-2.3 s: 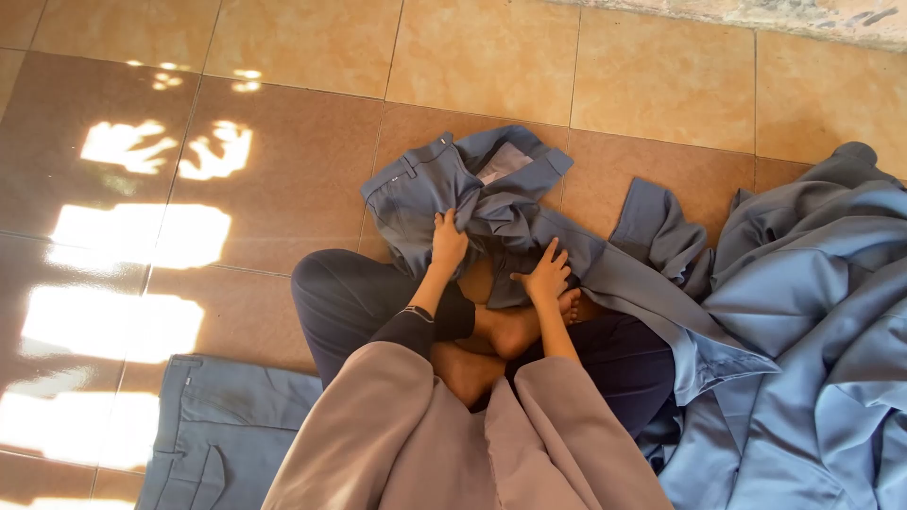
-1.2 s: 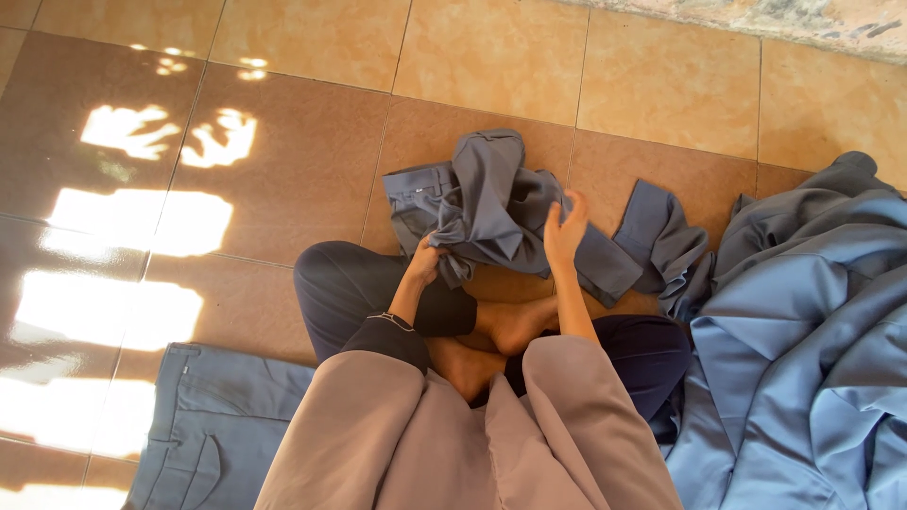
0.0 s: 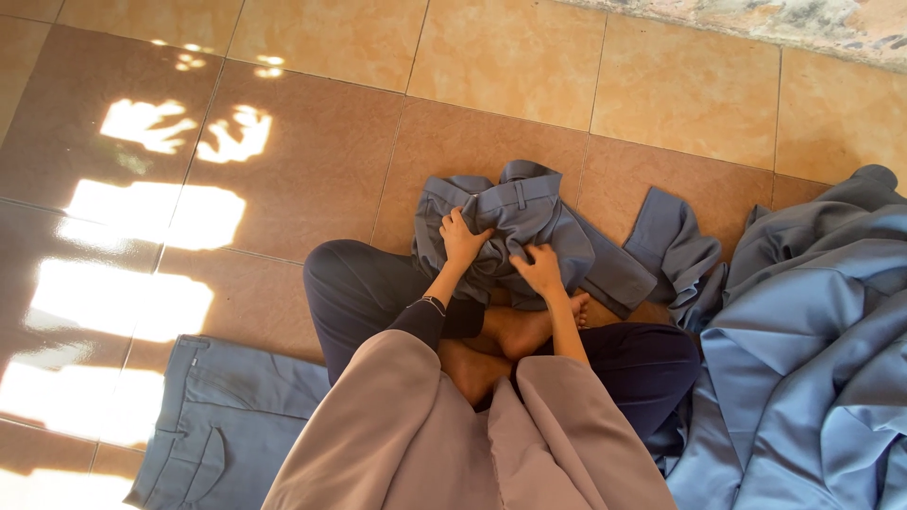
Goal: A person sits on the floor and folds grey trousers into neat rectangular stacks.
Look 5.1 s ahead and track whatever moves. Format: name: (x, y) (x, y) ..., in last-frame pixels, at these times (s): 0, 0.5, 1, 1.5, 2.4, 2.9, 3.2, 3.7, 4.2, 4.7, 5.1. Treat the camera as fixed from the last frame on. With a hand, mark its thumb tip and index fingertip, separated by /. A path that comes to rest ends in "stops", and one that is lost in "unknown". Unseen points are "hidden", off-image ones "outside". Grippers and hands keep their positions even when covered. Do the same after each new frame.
grey trousers: (510, 227) (505, 236) (515, 241) (513, 221) (467, 208) (468, 201) (505, 183) (512, 179) (511, 185) (514, 190) (517, 194)
left hand: (494, 232)/(461, 211) (481, 234)/(468, 229) (436, 189)/(435, 195) (485, 166)/(475, 161) (403, 121)/(421, 115) (387, 121)/(405, 97) (347, 119)/(362, 93) (350, 172)/(348, 180) (476, 229)/(477, 220) (478, 243)/(473, 235) (473, 265)/(471, 254)
right hand: (515, 258)/(519, 256) (510, 230)/(530, 220) (593, 225)/(592, 225) (562, 181)/(552, 197) (499, 271)/(500, 266) (488, 258)/(496, 263) (681, 197)/(685, 192) (560, 245)/(564, 252) (545, 275)/(544, 260) (568, 265)/(566, 261) (570, 260)/(569, 256)

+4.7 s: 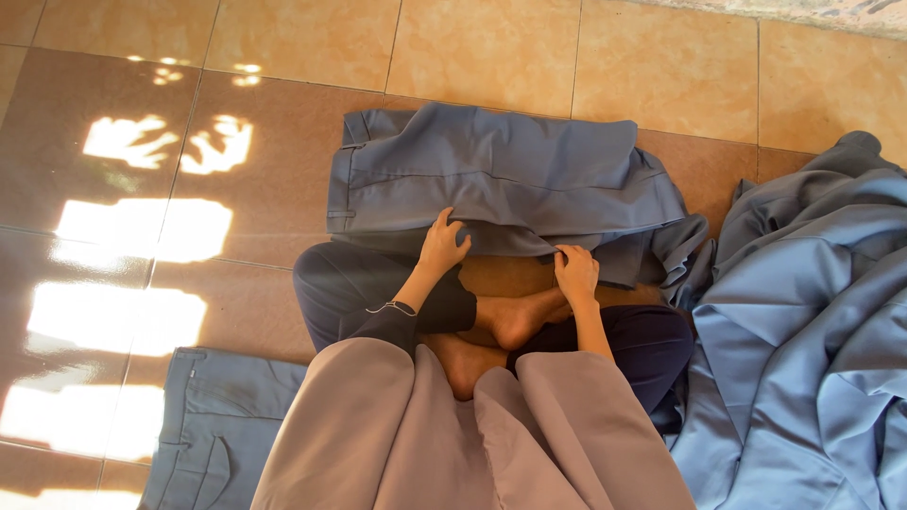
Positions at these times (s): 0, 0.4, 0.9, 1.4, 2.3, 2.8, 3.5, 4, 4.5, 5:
grey trousers: (499, 181) (503, 185) (509, 183) (492, 197) (477, 202) (427, 152) (429, 171) (465, 100) (465, 165) (459, 162)
left hand: (467, 236)/(462, 228) (465, 259)/(462, 248) (431, 207)/(444, 206) (405, 183)/(421, 184) (369, 176)/(363, 178) (298, 109)/(312, 84) (276, 111)/(275, 106) (328, 49)/(290, 55) (329, 215)/(299, 212) (436, 226)/(421, 185)
right hand: (559, 251)/(556, 248) (560, 247)/(559, 243) (550, 248)/(550, 242) (566, 243)/(570, 241) (582, 239)/(585, 245) (637, 203)/(640, 198) (641, 210)/(637, 202) (774, 141)/(797, 127) (591, 239)/(587, 228) (578, 246)/(576, 228)

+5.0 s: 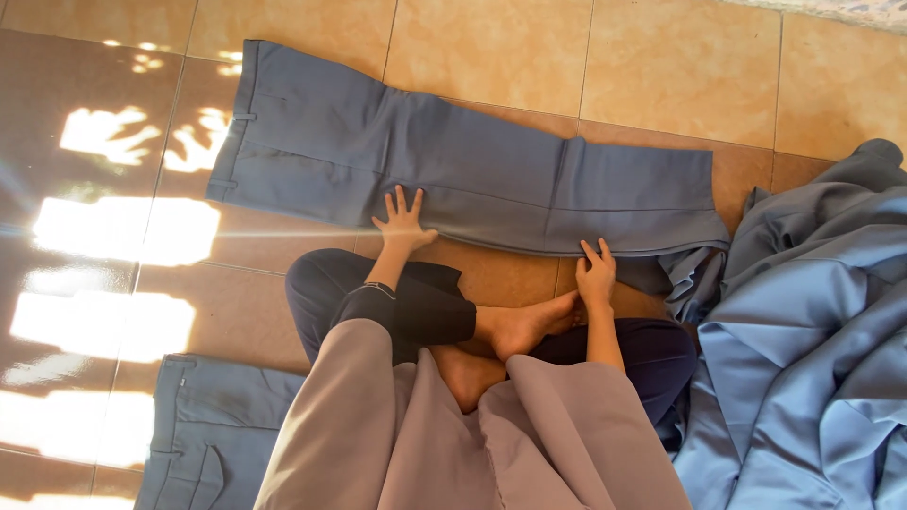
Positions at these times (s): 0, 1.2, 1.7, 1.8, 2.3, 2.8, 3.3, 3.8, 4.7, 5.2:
grey trousers: (461, 167) (413, 173) (414, 174) (414, 174) (414, 172) (412, 171) (431, 174) (412, 169) (385, 170) (369, 165)
left hand: (435, 235)/(419, 190) (392, 233)/(389, 204) (420, 240)/(418, 234) (418, 240)/(414, 233) (420, 247)/(419, 240) (416, 232)/(397, 199) (460, 255)/(445, 217) (447, 224)/(442, 220) (436, 222)/(432, 211) (369, 211)/(364, 201)
right hand: (584, 259)/(582, 240) (634, 256)/(644, 268) (637, 257)/(644, 264) (640, 260)/(644, 266) (639, 259)/(651, 272) (616, 249)/(612, 247) (677, 230)/(691, 221) (535, 246)/(539, 226) (500, 249)/(514, 225) (511, 245)/(524, 226)

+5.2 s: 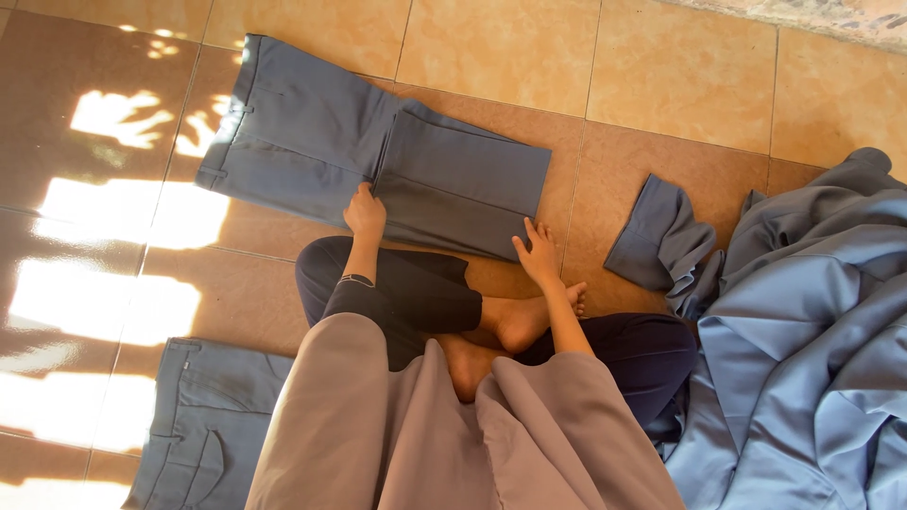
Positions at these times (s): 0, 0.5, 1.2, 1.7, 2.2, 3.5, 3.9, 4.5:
grey trousers: (376, 153) (375, 155) (519, 184) (492, 178) (510, 182) (482, 175) (468, 173) (459, 175)
left hand: (373, 199)/(369, 189) (379, 207)/(372, 195) (400, 197)/(375, 178) (401, 195)/(355, 191) (410, 198)/(396, 199) (474, 200)/(470, 199) (404, 184)/(403, 181) (491, 264)/(489, 217)
right hand: (513, 235)/(525, 218) (522, 234)/(520, 222) (701, 221)/(698, 199) (540, 246)/(555, 220) (566, 243)/(583, 219) (466, 230)/(468, 210) (503, 235)/(515, 212) (524, 239)/(519, 230)

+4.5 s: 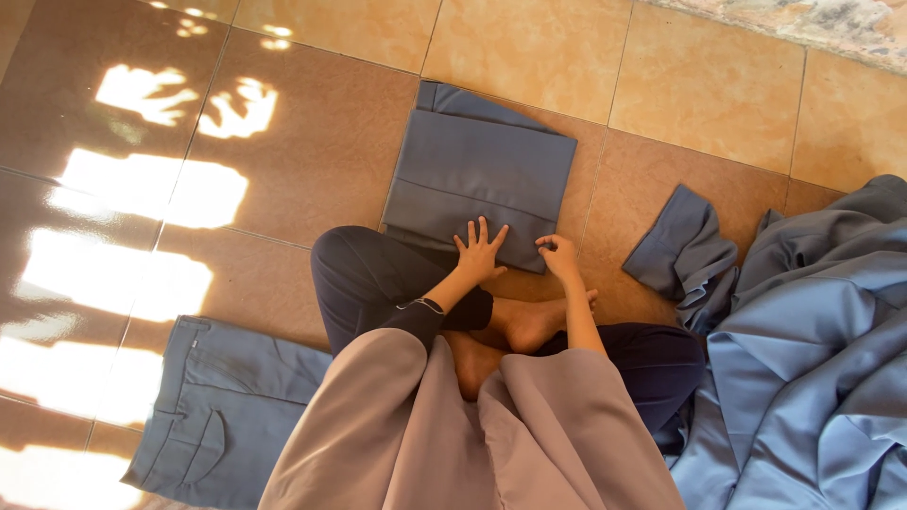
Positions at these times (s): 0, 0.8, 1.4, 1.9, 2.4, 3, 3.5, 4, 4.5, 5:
grey trousers: (479, 180) (523, 175) (529, 174) (528, 174) (527, 178) (530, 179) stops
left hand: (504, 271)/(506, 224) (512, 268)/(506, 220) (464, 232)/(465, 204) (451, 214)/(440, 206) (453, 217)/(444, 216) (474, 213)/(459, 208) (462, 224)/(451, 222) (462, 221)/(448, 216) (460, 215)/(447, 218) (464, 226)/(450, 217)
right hand: (538, 248)/(534, 239) (553, 260)/(558, 227) (537, 250)/(554, 241) (555, 252)/(574, 251) (562, 262)/(563, 266) (547, 246)/(567, 239) (539, 249)/(561, 248) (550, 240)/(563, 245) (561, 236)/(559, 244) (549, 238)/(559, 237)

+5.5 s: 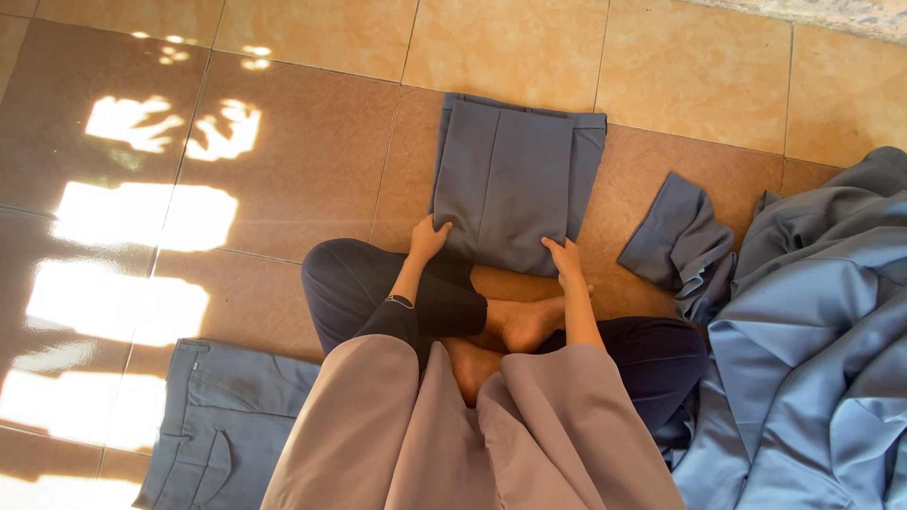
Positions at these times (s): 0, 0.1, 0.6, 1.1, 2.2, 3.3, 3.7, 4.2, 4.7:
grey trousers: (514, 184) (513, 183) (515, 181) (517, 181) (537, 182) (515, 182) stops
left hand: (454, 222)/(438, 217) (449, 219)/(434, 213) (451, 220)/(432, 219) (462, 223)/(441, 195) (560, 256)/(556, 244) (451, 238)/(437, 222) (442, 215)/(427, 203) (460, 219)/(434, 210) (460, 219)/(437, 217)
right hand: (534, 234)/(552, 233) (535, 231)/(551, 230) (543, 237)/(555, 232) (553, 241)/(579, 241) (452, 239)/(459, 216) (550, 247)/(568, 232) (546, 228)/(565, 220) (540, 238)/(564, 232) (547, 225)/(560, 231)

